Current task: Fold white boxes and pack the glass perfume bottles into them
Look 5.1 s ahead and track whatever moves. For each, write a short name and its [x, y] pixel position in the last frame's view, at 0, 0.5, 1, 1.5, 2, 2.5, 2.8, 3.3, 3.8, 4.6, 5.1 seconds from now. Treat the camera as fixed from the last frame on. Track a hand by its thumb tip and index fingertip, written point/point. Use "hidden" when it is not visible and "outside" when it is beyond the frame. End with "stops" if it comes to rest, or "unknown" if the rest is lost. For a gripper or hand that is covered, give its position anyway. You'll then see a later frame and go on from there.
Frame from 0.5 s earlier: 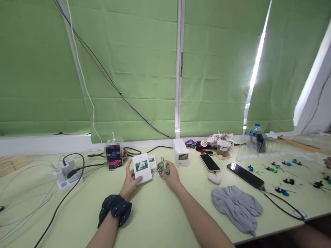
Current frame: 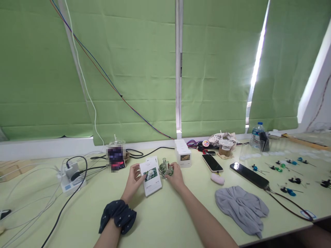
white box with flower picture: [151, 176] [154, 180] [154, 182] [155, 182] [155, 181] [156, 181] [156, 182] [154, 185] [153, 186] [153, 184] [153, 182]
glass perfume bottle: [165, 169] [166, 170] [166, 170] [166, 170] [166, 170] [168, 169] [169, 167] [153, 162] [153, 172] hidden hidden
left hand: [146, 174]/[140, 166] [149, 173]/[148, 172] [148, 172]/[149, 175] [151, 173]/[150, 165] [151, 174]/[149, 166] [151, 174]/[149, 167] [152, 176]/[150, 167] [152, 179]/[150, 169] [153, 189]/[153, 170] [155, 184]/[153, 171] [155, 183]/[150, 165]
right hand: [167, 176]/[170, 168] [165, 166]/[161, 163] [160, 174]/[161, 167] [160, 175]/[163, 166] [169, 165]/[167, 160] [170, 176]/[167, 162] [172, 171]/[169, 159] [157, 166]/[163, 153] [155, 175]/[157, 160] [158, 175]/[153, 169] [158, 174]/[154, 172]

